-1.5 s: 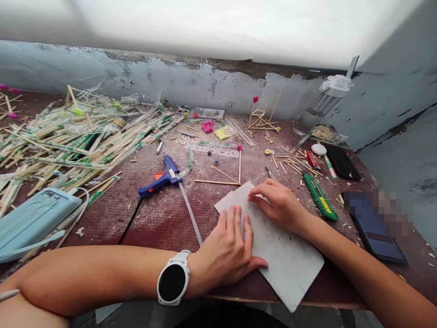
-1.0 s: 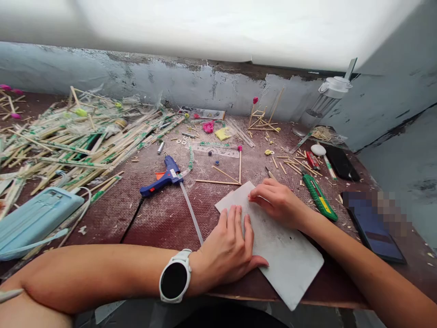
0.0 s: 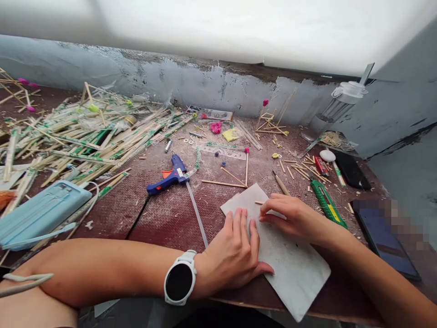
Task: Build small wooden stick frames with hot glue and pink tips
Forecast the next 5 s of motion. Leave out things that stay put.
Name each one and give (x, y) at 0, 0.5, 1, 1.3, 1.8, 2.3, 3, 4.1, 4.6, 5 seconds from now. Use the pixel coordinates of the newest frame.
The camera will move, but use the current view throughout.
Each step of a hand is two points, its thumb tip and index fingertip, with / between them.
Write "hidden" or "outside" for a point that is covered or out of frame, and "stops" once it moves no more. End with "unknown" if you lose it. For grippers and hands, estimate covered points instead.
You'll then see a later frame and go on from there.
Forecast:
right hand: (263, 215)/(264, 219) (260, 206)/(260, 211) (257, 202)/(257, 208) (261, 209)/(260, 214) (263, 213)/(262, 217) (264, 211)/(263, 215) (261, 211)/(260, 214) (257, 205)/(255, 208) stops

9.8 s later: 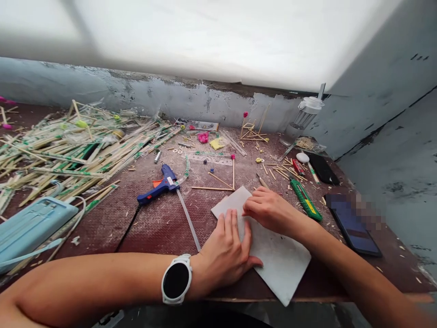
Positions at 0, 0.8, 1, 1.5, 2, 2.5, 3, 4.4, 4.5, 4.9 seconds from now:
short wooden stick: hidden hidden (254, 190) (271, 184) (261, 194) hidden hidden hidden hidden hidden
right hand: (243, 210)/(250, 214) (244, 202)/(249, 204) (248, 191)/(253, 193) (274, 178)/(272, 192) (247, 198)/(249, 199) (247, 200)/(246, 204) (239, 213)/(237, 215) (243, 209)/(243, 213) (243, 207)/(244, 211) (249, 197)/(249, 201)

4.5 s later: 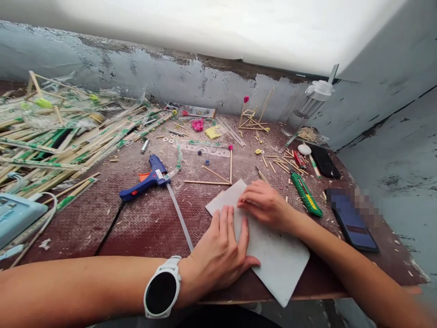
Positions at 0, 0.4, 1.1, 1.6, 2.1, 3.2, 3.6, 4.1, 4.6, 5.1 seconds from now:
short wooden stick: hidden hidden (252, 173) (248, 182) stops
short wooden stick: (256, 188) (256, 188) (256, 188) (257, 189) (247, 190) (243, 212) hidden hidden hidden (257, 183)
left hand: (258, 263)/(244, 219) (259, 264)/(245, 219) (259, 264)/(245, 218) (259, 264)/(245, 218) (258, 264)/(245, 219) (259, 264)/(242, 222) (259, 263)/(243, 218) (260, 263)/(242, 220) (260, 264)/(242, 220) (259, 277)/(245, 218)
right hand: (239, 205)/(240, 209) (246, 194)/(246, 198) (258, 179)/(250, 177) (259, 189)/(262, 192) (252, 189)/(253, 192) (237, 217)/(242, 219) (238, 209)/(243, 214) (237, 210)/(240, 216) (237, 209)/(240, 216) (258, 177)/(258, 184)

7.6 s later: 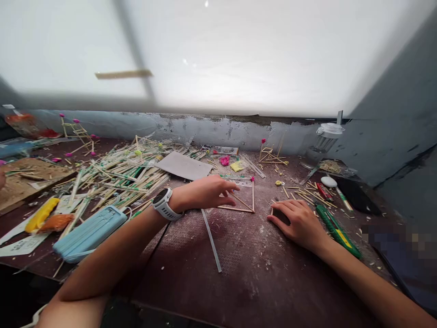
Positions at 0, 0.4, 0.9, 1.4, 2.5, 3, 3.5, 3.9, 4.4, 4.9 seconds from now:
wooden stick frame with pink tip: (249, 204) (254, 210) (261, 220) (266, 236) (291, 237) (291, 237) (285, 235) (282, 236) (286, 238) (254, 216)
left hand: (235, 204)/(241, 194) (243, 208)/(245, 212) (254, 222)/(259, 225) (265, 263)/(272, 267) unknown
right hand: (269, 216)/(270, 209) (269, 216)/(270, 209) (278, 208)/(270, 200) (275, 215)/(268, 215) (275, 206)/(280, 207) (276, 207)/(280, 207) (275, 206)/(275, 199) (271, 216)/(272, 209) (272, 213)/(275, 204) (273, 209)/(272, 202)

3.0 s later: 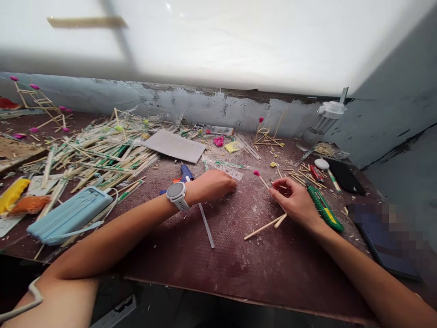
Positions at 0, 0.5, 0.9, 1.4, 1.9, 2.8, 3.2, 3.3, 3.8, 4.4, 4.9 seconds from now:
wooden stick frame with pink tip: (280, 216) (275, 213) (272, 214) (276, 216) (247, 196) (243, 191) (242, 192) (242, 191) (241, 192) (244, 198) (244, 199)
short wooden stick: hidden hidden hidden hidden (268, 185) (267, 177) (266, 179) (267, 180) (266, 185) (254, 185) (251, 185)
right hand: (269, 189)/(272, 189) (268, 188)/(268, 181) (263, 197)/(264, 190) (265, 195)/(268, 186) (266, 190)/(265, 184) (269, 189)/(260, 182) (274, 185)/(268, 182) (274, 184)/(269, 183) (268, 188)/(269, 188) (260, 193)/(254, 190) (256, 194)/(249, 188)

